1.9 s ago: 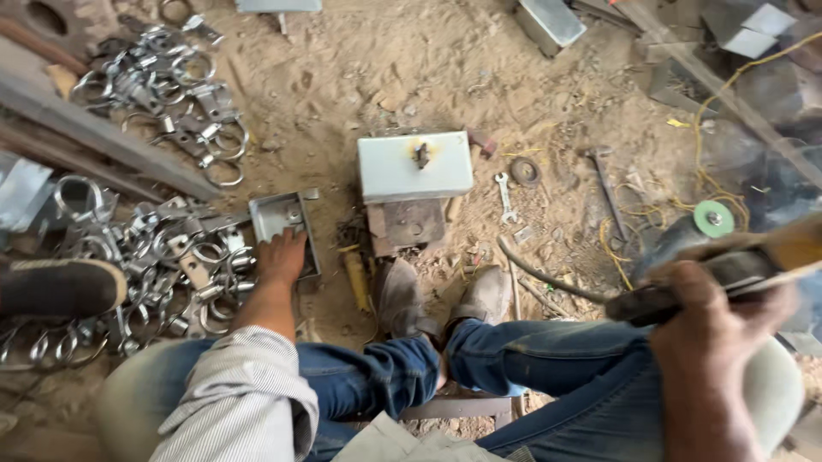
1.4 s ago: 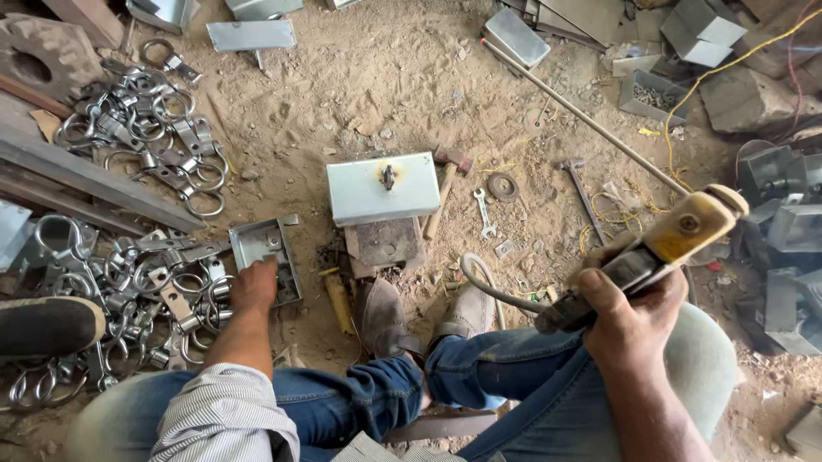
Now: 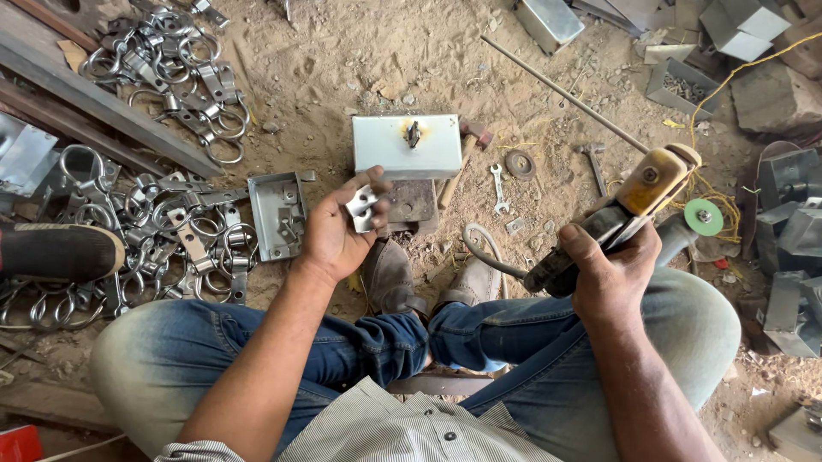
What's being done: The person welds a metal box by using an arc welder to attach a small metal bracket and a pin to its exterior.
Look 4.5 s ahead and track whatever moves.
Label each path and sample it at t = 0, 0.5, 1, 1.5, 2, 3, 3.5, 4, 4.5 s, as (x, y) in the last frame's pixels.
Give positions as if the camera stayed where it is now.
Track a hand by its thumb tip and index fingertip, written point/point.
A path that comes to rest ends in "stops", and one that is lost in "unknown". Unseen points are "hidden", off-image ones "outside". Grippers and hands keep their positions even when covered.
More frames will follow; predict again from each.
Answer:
yellow and black welding electrode holder with rod: (616, 221) (610, 224) (608, 224) (602, 222) (603, 226) (575, 239) (554, 247) (517, 256) (517, 258)
small metal bracket: (362, 205) (369, 210) (367, 212) (364, 201) (365, 180) (376, 173) (375, 174) (379, 176) (381, 176)
left hand: (353, 187)/(378, 171) (382, 205)/(383, 197) (383, 213)/(382, 204) (372, 217)/(362, 192) (369, 193)/(371, 185) (372, 185)/(372, 184) (376, 186)/(367, 185) (381, 189)/(367, 195) (382, 188)/(363, 198)
right hand: (569, 231)/(593, 219) (563, 232)/(587, 224) (563, 238)/(585, 227) (558, 237)/(579, 223) (555, 241)/(577, 221) (526, 260)/(552, 239) (509, 277)/(533, 252) (480, 289)/(510, 253) (481, 290)/(510, 251)

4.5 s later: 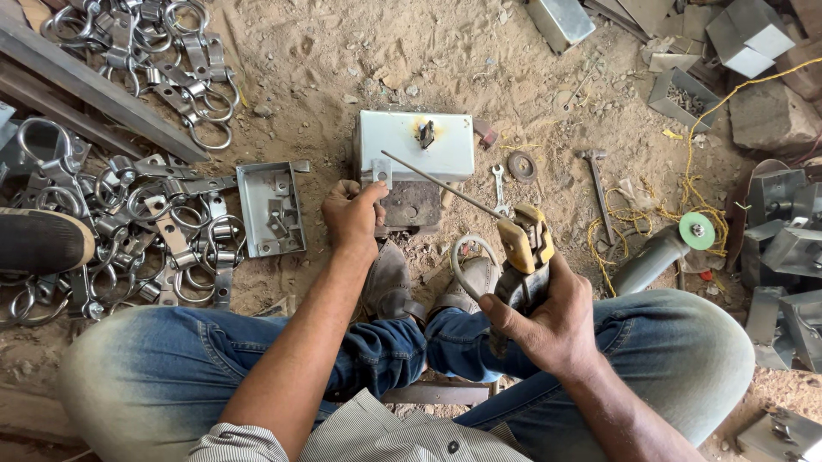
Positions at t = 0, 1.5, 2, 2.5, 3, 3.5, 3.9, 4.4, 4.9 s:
yellow and black welding electrode holder with rod: (524, 271) (543, 267) (541, 269) (541, 270) (542, 270) (535, 273) (522, 270) (537, 271) (527, 273)
left hand: (382, 186)/(361, 194) (382, 189)/(375, 184) (364, 183)/(370, 187) (380, 188)/(374, 176) (385, 193)/(384, 192) (381, 188)/(370, 189) (381, 188)/(362, 195) (381, 189)/(357, 198) (382, 189)/(356, 200)
right hand: (487, 301)/(516, 262) (500, 292)/(533, 266) (498, 295)/(530, 251) (500, 295)/(531, 260) (501, 298)/(531, 261) (496, 299)/(525, 269) (485, 304)/(517, 270) (494, 301)/(523, 261) (488, 303)/(518, 269)

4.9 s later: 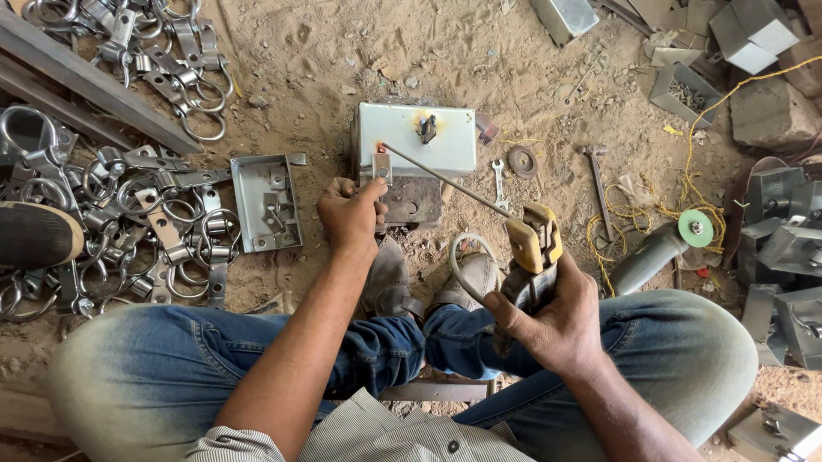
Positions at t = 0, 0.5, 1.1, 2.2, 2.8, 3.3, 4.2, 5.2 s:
right hand: (490, 299)/(520, 265) (498, 299)/(525, 258) (489, 299)/(520, 264) (487, 298)/(517, 267) (488, 300)/(514, 239) (495, 299)/(524, 259) (483, 304)/(511, 242) (500, 295)/(531, 257)

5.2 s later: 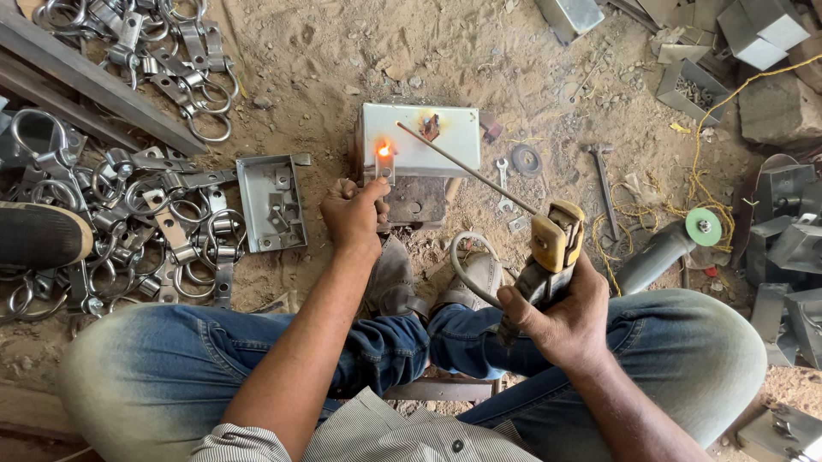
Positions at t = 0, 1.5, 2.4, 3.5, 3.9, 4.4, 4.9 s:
yellow and black welding electrode holder with rod: (547, 266) (516, 286) (515, 286) (476, 310) (481, 307) stops
small metal bracket: (384, 167) (403, 175) stops
left hand: (384, 183)/(355, 195) (493, 358)/(471, 344) (496, 354)/(476, 329) (465, 334)/(472, 343) (472, 334)/(469, 351) stops
right hand: (503, 293)/(534, 255) (473, 307)/(501, 281) (474, 307)/(504, 287) (447, 333)/(481, 290) (456, 337)/(487, 296) (449, 328)/(489, 294) (451, 331)/(488, 295)

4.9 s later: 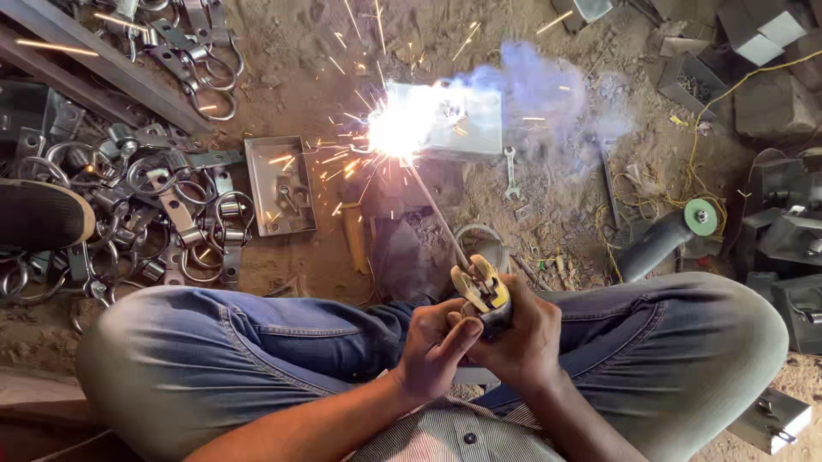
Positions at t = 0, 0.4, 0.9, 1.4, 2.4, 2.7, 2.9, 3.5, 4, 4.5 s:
yellow and black welding electrode holder with rod: (484, 295) (490, 294) (492, 291) (491, 291) (580, 264) (726, 184) (687, 193) (626, 219) (612, 219) (612, 215)
small metal bracket: hidden hidden hidden hidden hidden (407, 280) (396, 275) (439, 64) (423, 92) (441, 88)
left hand: (476, 321)/(465, 340) (480, 326)/(482, 331) (481, 323)/(481, 336) (482, 323)/(478, 337) (435, 280)/(442, 262) (418, 301)/(439, 259) (397, 301)/(443, 238) (446, 67)/(449, 56) (429, 90)/(430, 77) (442, 81)/(446, 66)
right hand: (450, 323)/(488, 286) (454, 326)/(496, 293) (458, 321)/(500, 294) (456, 316)/(496, 290) (533, 280)/(564, 257) (676, 192)/(703, 182) (644, 180)/(673, 181) (586, 213)/(608, 213) (570, 217)/(595, 214) (567, 217)/(591, 215)

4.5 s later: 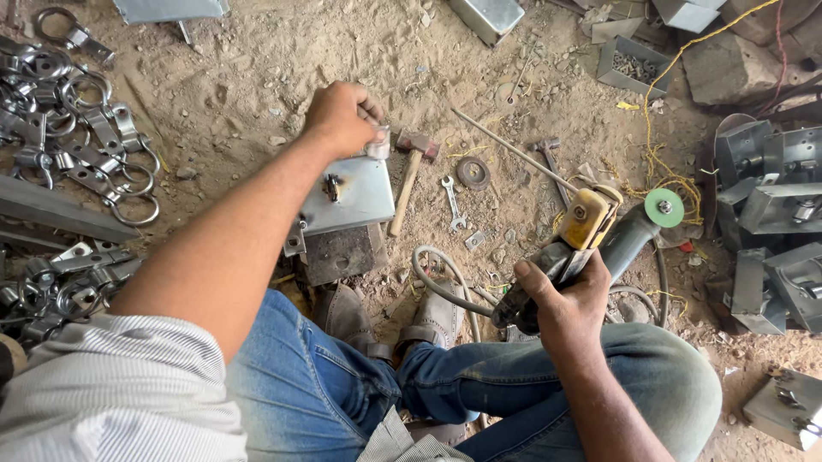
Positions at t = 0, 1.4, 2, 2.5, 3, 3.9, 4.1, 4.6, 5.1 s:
yellow and black welding electrode holder with rod: (565, 254) (534, 264) (504, 275) (504, 277) (501, 279) (504, 280) (504, 279) (497, 277) (496, 277)
left hand: (376, 137)/(377, 122) (363, 139)/(370, 129) (364, 132)/(367, 126) (356, 142)/(361, 127) (360, 144)/(364, 128) (356, 127)/(361, 124) stops
right hand: (521, 266)/(546, 254) (489, 287)/(517, 266) (466, 301)/(493, 265) (465, 303)/(494, 268) (463, 303)/(489, 268) (467, 306)/(493, 275) (465, 303)/(490, 267) (461, 303)/(485, 253) (459, 303)/(482, 248)

